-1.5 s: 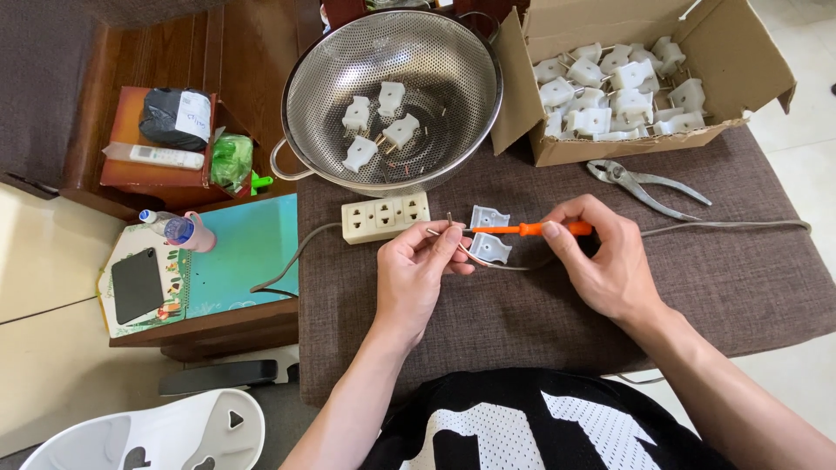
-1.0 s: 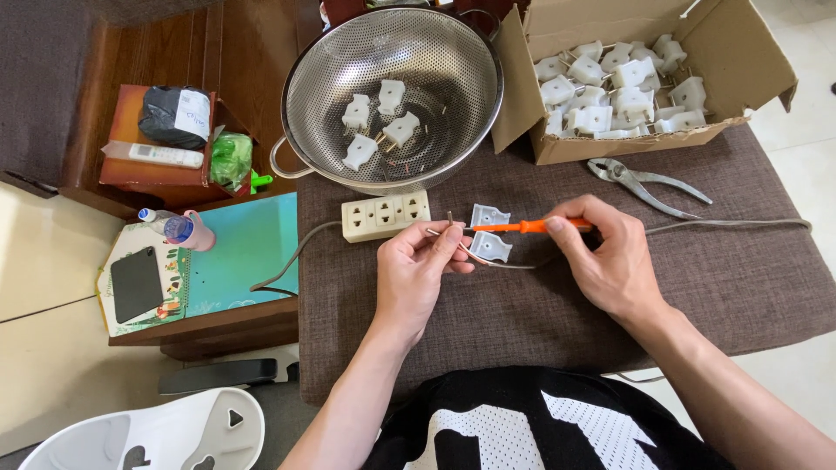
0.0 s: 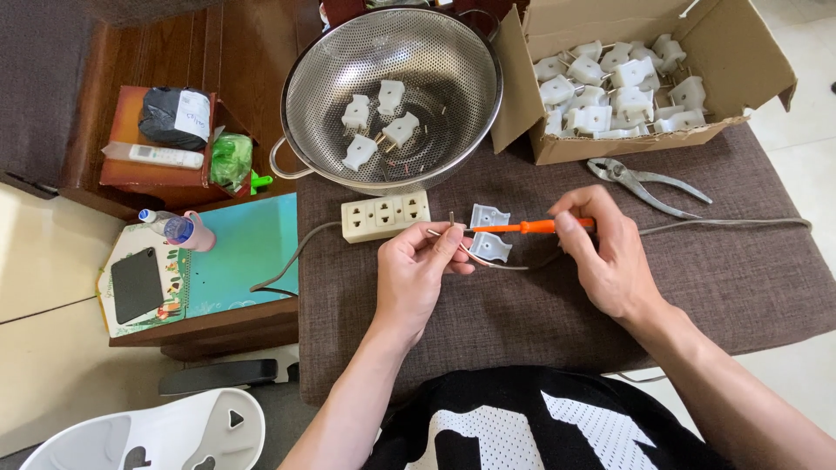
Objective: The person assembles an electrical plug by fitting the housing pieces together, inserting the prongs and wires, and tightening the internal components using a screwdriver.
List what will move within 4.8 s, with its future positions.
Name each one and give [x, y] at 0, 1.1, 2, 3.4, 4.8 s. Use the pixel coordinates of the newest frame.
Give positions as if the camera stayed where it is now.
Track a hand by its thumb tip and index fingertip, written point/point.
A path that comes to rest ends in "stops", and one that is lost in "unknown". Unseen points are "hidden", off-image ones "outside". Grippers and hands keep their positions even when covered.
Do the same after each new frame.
orange screwdriver: [533, 227] [532, 227] [534, 225] [541, 201] [545, 213]
metal plug prong: [434, 234] [434, 235] [437, 234] hidden [455, 226]
right hand: [561, 218]/[556, 214] [552, 219]/[543, 222] [559, 212]/[552, 224] [576, 197]/[564, 200] [574, 199]/[564, 208]

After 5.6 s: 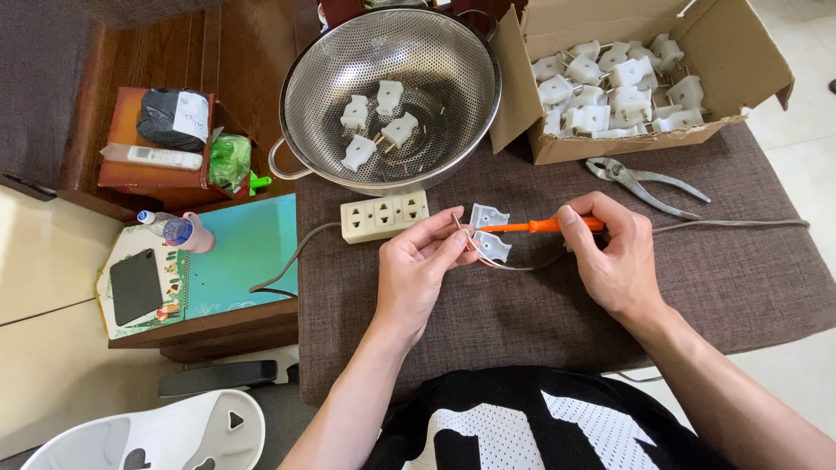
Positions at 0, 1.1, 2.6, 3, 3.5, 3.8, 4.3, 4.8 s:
right hand: [565, 211]/[557, 222] [546, 221]/[549, 213] [549, 219]/[553, 199] [553, 213]/[553, 199] [554, 210]/[551, 211] [565, 212]/[557, 205] [560, 219]/[558, 208] [552, 220]/[555, 211]

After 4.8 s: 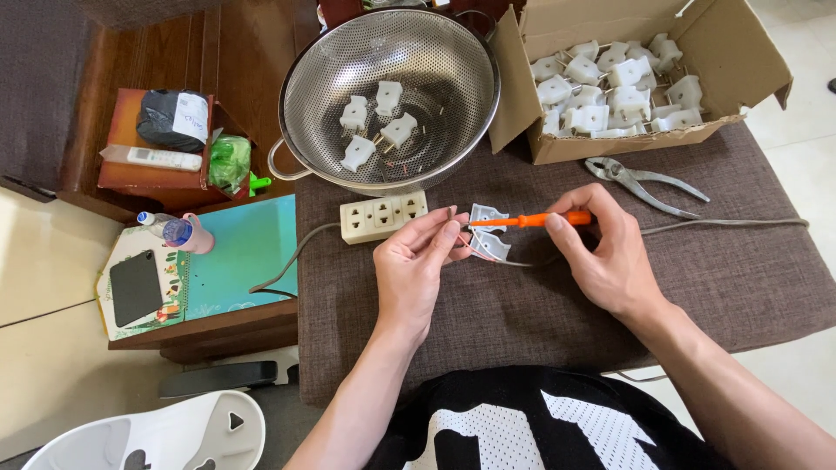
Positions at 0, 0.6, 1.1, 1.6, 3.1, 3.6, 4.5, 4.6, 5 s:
orange screwdriver: [530, 221] [532, 222] [530, 223] [530, 222] [527, 205] [507, 219] stops
grey electrical cable: [656, 230] [656, 230] [656, 229] [658, 229] [655, 229] [659, 225] [695, 79] [692, 80] [704, 101]
metal plug prong: [458, 221] [458, 219] [458, 219] [456, 218] [450, 215] [428, 210] [443, 242] stops
left hand: [457, 225]/[453, 206] [461, 226]/[457, 208] [459, 225]/[457, 208] [460, 226]/[456, 208] [459, 224]/[455, 212] [438, 219]/[430, 202] [450, 248]/[446, 247] stops
right hand: [551, 219]/[554, 210] [562, 206]/[552, 220] [558, 213]/[553, 205] [547, 215]/[543, 214] [543, 208]/[537, 196] [517, 265]/[511, 244] [551, 7]/outside [551, 0]/outside [534, 35]/[535, 28]

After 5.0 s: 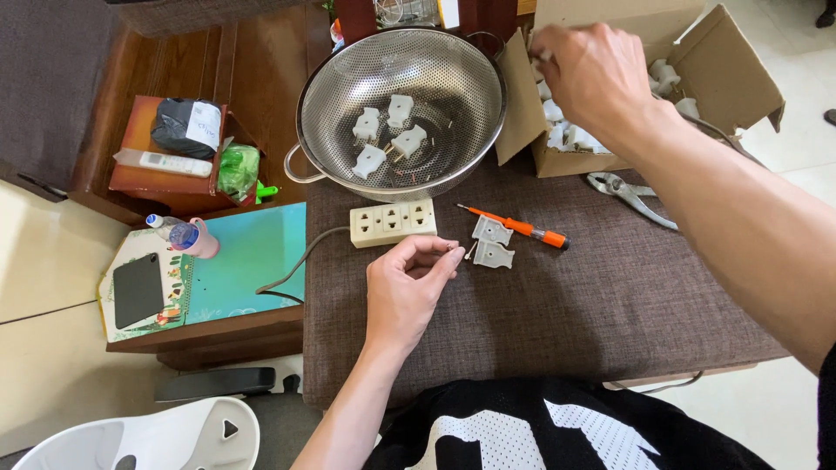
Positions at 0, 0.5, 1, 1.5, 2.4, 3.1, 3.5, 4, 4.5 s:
orange screwdriver: [516, 226] [516, 226] [516, 226] [518, 195] [543, 204] stops
metal plug prong: [455, 248] [452, 244] [470, 251] [469, 252] [469, 251] [475, 251] [475, 258] [475, 254] [479, 252]
left hand: [460, 253]/[456, 252] [460, 254]/[457, 233] [477, 264]/[475, 242] [476, 262]/[472, 242] [473, 256]/[465, 244] [479, 256]/[472, 242] [483, 265]/[477, 250] [491, 260]/[482, 249] [486, 255]/[481, 247]
right hand: [540, 58]/[541, 52] [545, 127]/[531, 122] [513, 229]/[515, 217] [503, 245]/[506, 226] [494, 249]/[497, 243] [496, 260]/[488, 239] [497, 256]/[491, 236] [499, 259]/[494, 242] [500, 259]/[494, 242]

